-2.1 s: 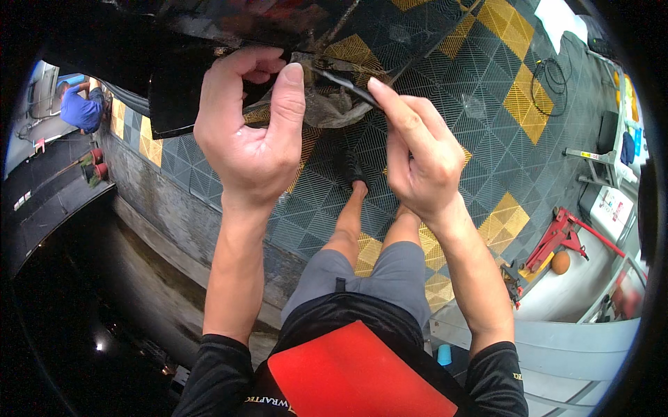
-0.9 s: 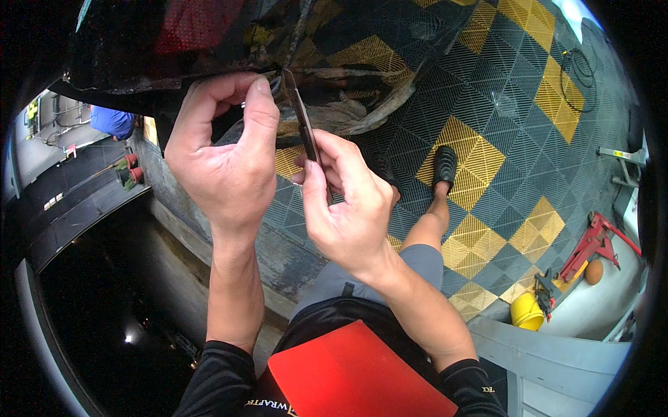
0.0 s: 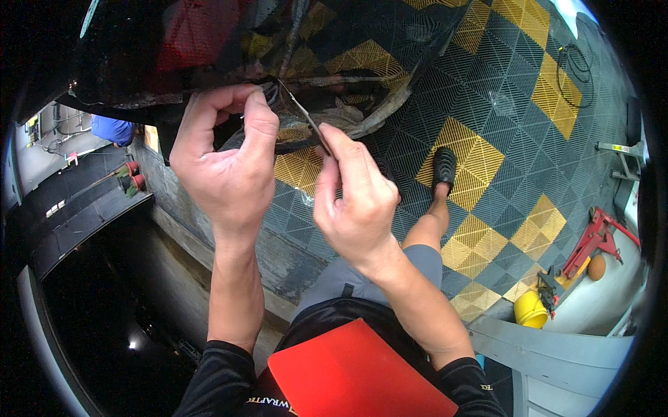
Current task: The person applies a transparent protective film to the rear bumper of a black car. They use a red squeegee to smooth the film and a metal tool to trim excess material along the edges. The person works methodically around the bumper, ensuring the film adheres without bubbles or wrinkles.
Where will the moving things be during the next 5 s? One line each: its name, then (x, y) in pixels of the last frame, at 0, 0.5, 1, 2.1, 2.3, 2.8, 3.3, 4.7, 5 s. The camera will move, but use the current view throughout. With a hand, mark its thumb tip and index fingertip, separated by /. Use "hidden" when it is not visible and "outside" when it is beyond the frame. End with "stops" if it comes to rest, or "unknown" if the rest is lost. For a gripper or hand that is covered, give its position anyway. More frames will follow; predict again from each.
metal utility knife: (312, 125) (311, 124) (313, 136) (470, 241) (511, 269) (531, 236) (484, 276) (428, 270) (417, 264)
red squeegee: (357, 375) (357, 375) (357, 375) (357, 375) (357, 375) (357, 375) (357, 375) hidden outside
strip of transparent film: (270, 95) (270, 96) (275, 118) (308, 155) (313, 185) hidden hidden hidden hidden
left hand: (260, 97)/(252, 94) (258, 103)/(252, 99) (266, 134)/(259, 126) (301, 169)/(297, 172) (304, 203)/(300, 208) (348, 302)/(341, 302) (493, 275)/(507, 266) (394, 264)/(425, 244) (381, 264)/(415, 237)
right hand: (327, 163)/(329, 124) (328, 156)/(324, 127) (322, 154)/(318, 131) (469, 247)/(471, 234) (504, 282)/(507, 269) (528, 243)/(525, 242) (494, 302)/(506, 256) unknown

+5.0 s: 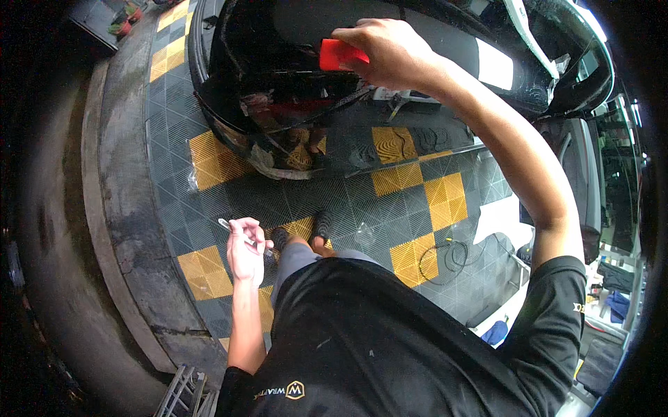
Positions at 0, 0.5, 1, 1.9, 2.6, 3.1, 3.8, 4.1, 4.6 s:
metal utility knife: (244, 237) (232, 240) (206, 222) (180, 202) (198, 197) (252, 231) (389, 179) (463, 179) (496, 158)
red squeegee: (342, 55) (361, 29) (381, 47) (390, 54) (380, 67) (479, 154) (441, 188) (499, 179) (526, 172)
left hand: (228, 221)/(253, 223) (214, 225)/(240, 223) (193, 207)/(218, 209) (170, 186)/(192, 193) (194, 178)/(213, 188) (256, 234)/(253, 244) (388, 186)/(378, 197) (469, 183)/(459, 194) (501, 158)/(495, 170)
right hand: (353, 58)/(340, 46) (360, 37)/(357, 28) (376, 56)/(374, 35) (394, 63)/(392, 40) (382, 90)/(390, 76) (469, 158)/(471, 148) (448, 187)/(446, 185) (501, 179)/(497, 178) (526, 172)/(525, 168)

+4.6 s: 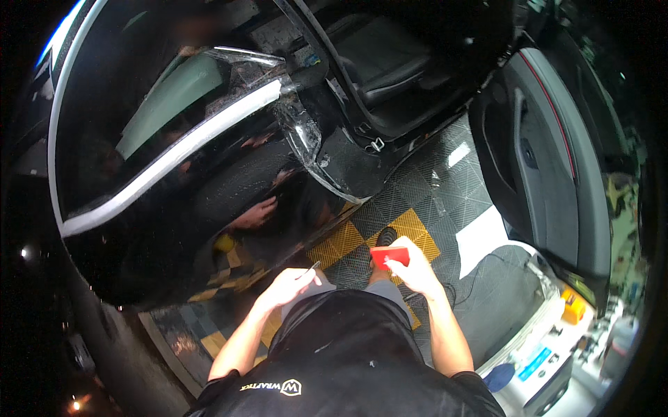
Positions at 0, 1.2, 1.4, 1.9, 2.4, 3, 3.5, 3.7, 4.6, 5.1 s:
metal utility knife: (309, 271) (312, 294) (317, 286) (309, 281) (290, 288) (283, 302) (295, 330) (304, 355) (251, 342) (222, 330)
red squeegee: (389, 257) (366, 239) (350, 210) (253, 174) (242, 143) (241, 171) (213, 150) (215, 172) (143, 216) (113, 240)
left hand: (314, 270)/(317, 284) (315, 293)/(321, 302) (321, 284)/(327, 292) (312, 281)/(320, 286) (292, 290)/(300, 295) (285, 303)/(293, 309) (295, 329)/(304, 333) (304, 354)/(316, 357) (249, 340)/(260, 343) (220, 329)/(230, 333)
right hand: (386, 260)/(389, 251) (362, 245)/(364, 234) (360, 214)/(353, 205) (265, 178)/(253, 166) (256, 144)/(235, 135) (252, 166)/(232, 157) (226, 147)/(202, 136) (229, 169)/(209, 161) (153, 218)/(135, 209) (119, 236)/(103, 232)

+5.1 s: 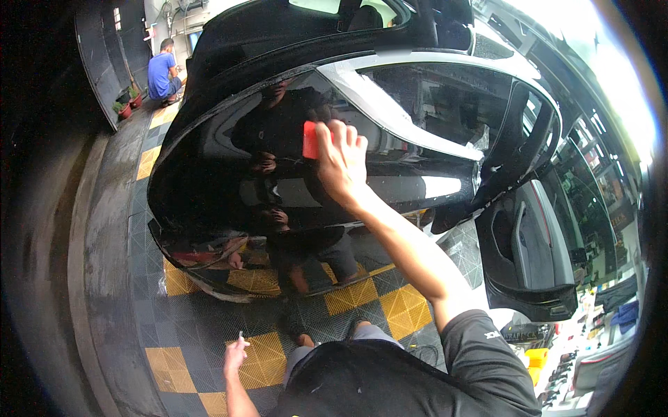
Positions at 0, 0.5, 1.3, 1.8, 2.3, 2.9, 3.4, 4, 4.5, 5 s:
metal utility knife: (240, 339) (263, 359) (270, 389) (291, 405) (298, 406) (283, 402) (318, 393) (326, 390) (308, 369) (307, 330)
red squeegee: (315, 141) (294, 94) (362, 171) (396, 349) (423, 266) (436, 250) (427, 255) (422, 259) (400, 281) (414, 259)
left hand: (240, 336)/(249, 345) (263, 356)/(271, 363) (270, 384)/(278, 389) (294, 406)/(300, 412) (304, 406)/(307, 411) (287, 402)/(291, 407) (322, 392)/(325, 398) (332, 389)/(334, 395) (312, 369)/(316, 374) (313, 329)/(316, 332)
right hand: (331, 145)/(323, 123) (310, 101)/(307, 80) (365, 186)/(365, 163) (394, 347)/(393, 341) (422, 272)/(426, 263) (432, 256)/(438, 248) (427, 261)/(431, 252) (421, 266)/(424, 259) (398, 282)/(402, 277) (411, 260)/(413, 257)

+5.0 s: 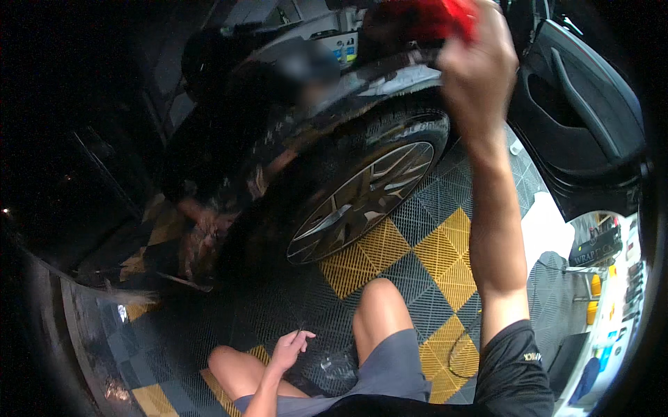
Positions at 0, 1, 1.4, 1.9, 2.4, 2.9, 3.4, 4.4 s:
metal utility knife: (295, 337) (305, 309) (312, 308) (306, 301) (303, 297) (302, 297) (306, 295) outside
red squeegee: (457, 17) (189, 283) (179, 303) (145, 308) hidden hidden hidden (25, 149)
left hand: (305, 333)/(313, 337) (313, 310)/(313, 311) (316, 312)/(316, 313) (310, 306)/(312, 310) (308, 299)/(309, 306) (306, 299)/(309, 305) (309, 298)/(313, 303) (287, 416)/(304, 406)
right hand: (450, 35)/(447, 5) (215, 285)/(187, 273) (186, 296)/(175, 283) (146, 300)/(132, 287) unknown

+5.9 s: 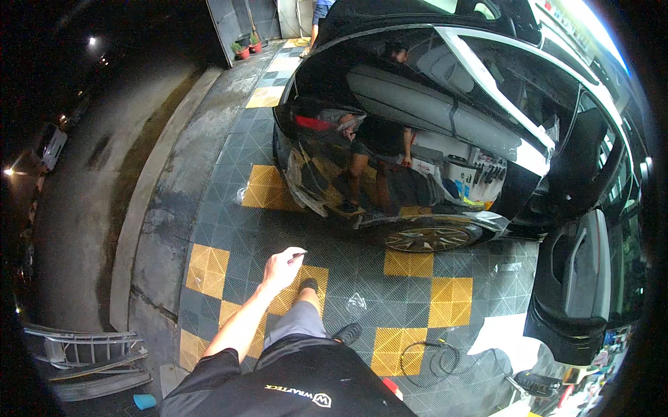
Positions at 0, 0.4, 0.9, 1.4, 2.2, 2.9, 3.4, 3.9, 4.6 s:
metal utility knife: (297, 255) (297, 151) (295, 100) (288, 101) (281, 111) (279, 125) (210, 218) hidden hidden
red squeegee: (390, 386) (426, 362) (371, 302) (376, 336) (372, 321) (365, 304) (302, 247) (240, 165) (252, 103)
left hand: (301, 256)/(299, 250) (299, 155)/(297, 150) (310, 113)/(299, 107) (301, 111)/(301, 106) (296, 121)/(293, 114) (292, 135)/(288, 133) (211, 220)/(210, 225) (191, 204)/(186, 213) (211, 122)/(209, 130)
right hand: (386, 384)/(385, 381) (423, 361)/(429, 353) (370, 303)/(375, 305) (375, 336)/(380, 331) (373, 320)/(377, 316) (366, 303)/(369, 300) (299, 249)/(303, 248) (239, 166)/(242, 163) (250, 105)/(253, 104)

